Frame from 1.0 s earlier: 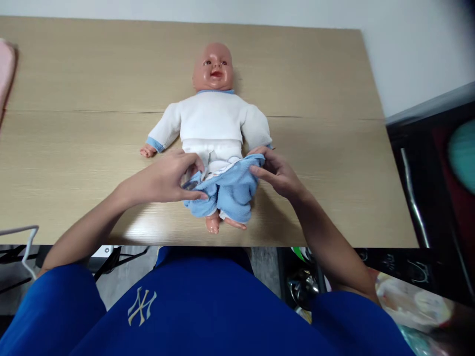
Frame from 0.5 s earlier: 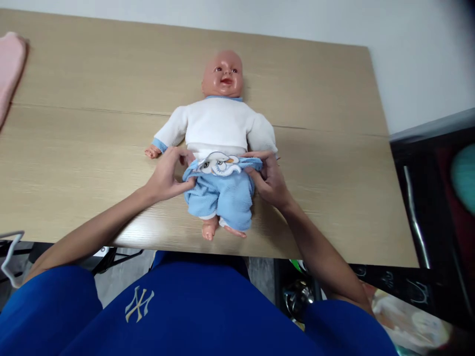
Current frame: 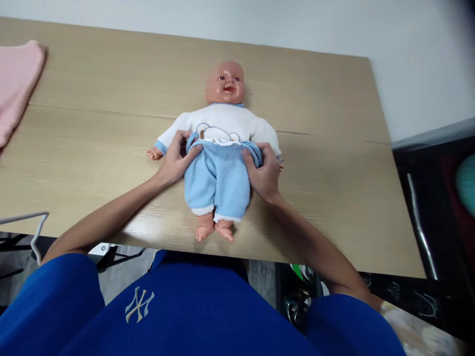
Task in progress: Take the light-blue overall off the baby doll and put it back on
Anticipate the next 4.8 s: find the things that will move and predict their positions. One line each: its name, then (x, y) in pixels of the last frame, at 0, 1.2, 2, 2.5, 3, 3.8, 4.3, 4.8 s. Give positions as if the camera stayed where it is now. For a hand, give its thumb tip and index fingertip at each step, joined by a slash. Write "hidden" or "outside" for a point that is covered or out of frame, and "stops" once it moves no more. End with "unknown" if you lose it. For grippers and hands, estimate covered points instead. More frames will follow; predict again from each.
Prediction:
left hand: (201, 147)/(194, 144) (191, 147)/(186, 146) (186, 161)/(183, 151) (186, 135)/(186, 145) (183, 138)/(184, 143) (185, 129)/(184, 136) (184, 137)/(185, 137) (179, 142)/(177, 137)
right hand: (244, 150)/(248, 154) (250, 155)/(251, 160) (242, 173)/(241, 162) (254, 153)/(254, 154) (256, 157)/(255, 158) (232, 115)/(229, 107) (183, 130)/(167, 130) (188, 115)/(176, 106)

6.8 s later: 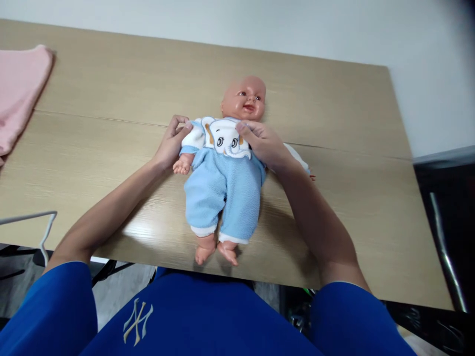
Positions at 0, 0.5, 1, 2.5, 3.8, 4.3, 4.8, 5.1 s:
left hand: (192, 124)/(188, 126) (211, 114)/(204, 118) (216, 117)/(212, 124) (265, 141)/(271, 128) (277, 149)/(266, 145) (275, 138)/(266, 134) (265, 126)/(260, 119) (257, 126)/(260, 121)
right hand: (235, 123)/(233, 139) (254, 110)/(238, 128) (252, 141)/(257, 150) (306, 173)/(311, 166) (290, 149)/(275, 154) (288, 136)/(279, 146) unknown

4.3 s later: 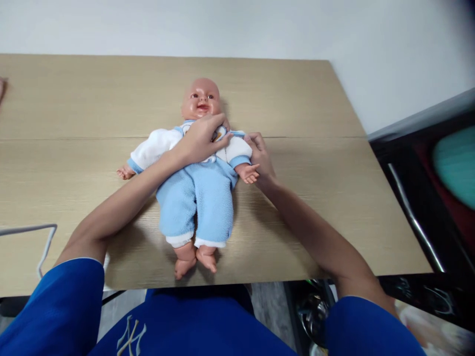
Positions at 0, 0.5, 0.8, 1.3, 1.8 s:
left hand: (235, 136)/(228, 134) (225, 126)/(220, 120) (219, 127)/(220, 122) (239, 141)/(234, 116) (240, 138)/(230, 117)

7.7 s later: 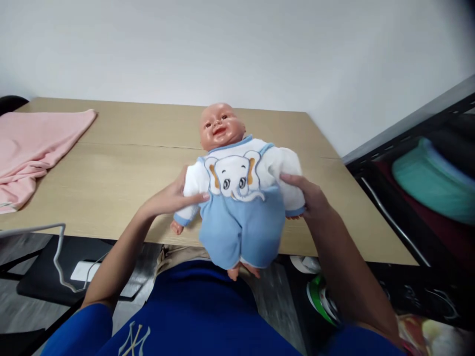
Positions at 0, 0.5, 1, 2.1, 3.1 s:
baby doll in white top: (236, 188) outside (188, 302) (198, 305) (192, 296)
light-blue overall with elephant: (240, 210) outside (230, 286) (226, 283) (231, 290)
right hand: (273, 174)/(265, 174) outside/(222, 342) (204, 344)/(198, 331) (239, 338)/(243, 353) (194, 260)/(191, 255)

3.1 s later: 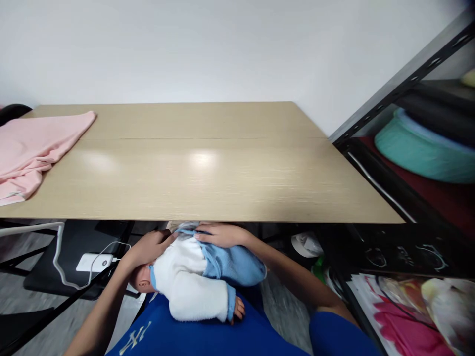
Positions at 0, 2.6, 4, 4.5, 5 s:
light-blue overall with elephant: (230, 262) (231, 263) (262, 263) (249, 266) (247, 265)
left hand: (180, 234)/(175, 244) (182, 244)/(174, 250) (181, 242)/(175, 246) stops
right hand: (194, 236)/(191, 235) (234, 231)/(232, 233) (290, 251)/(297, 255) (263, 265)/(265, 272) (263, 260)/(264, 260)

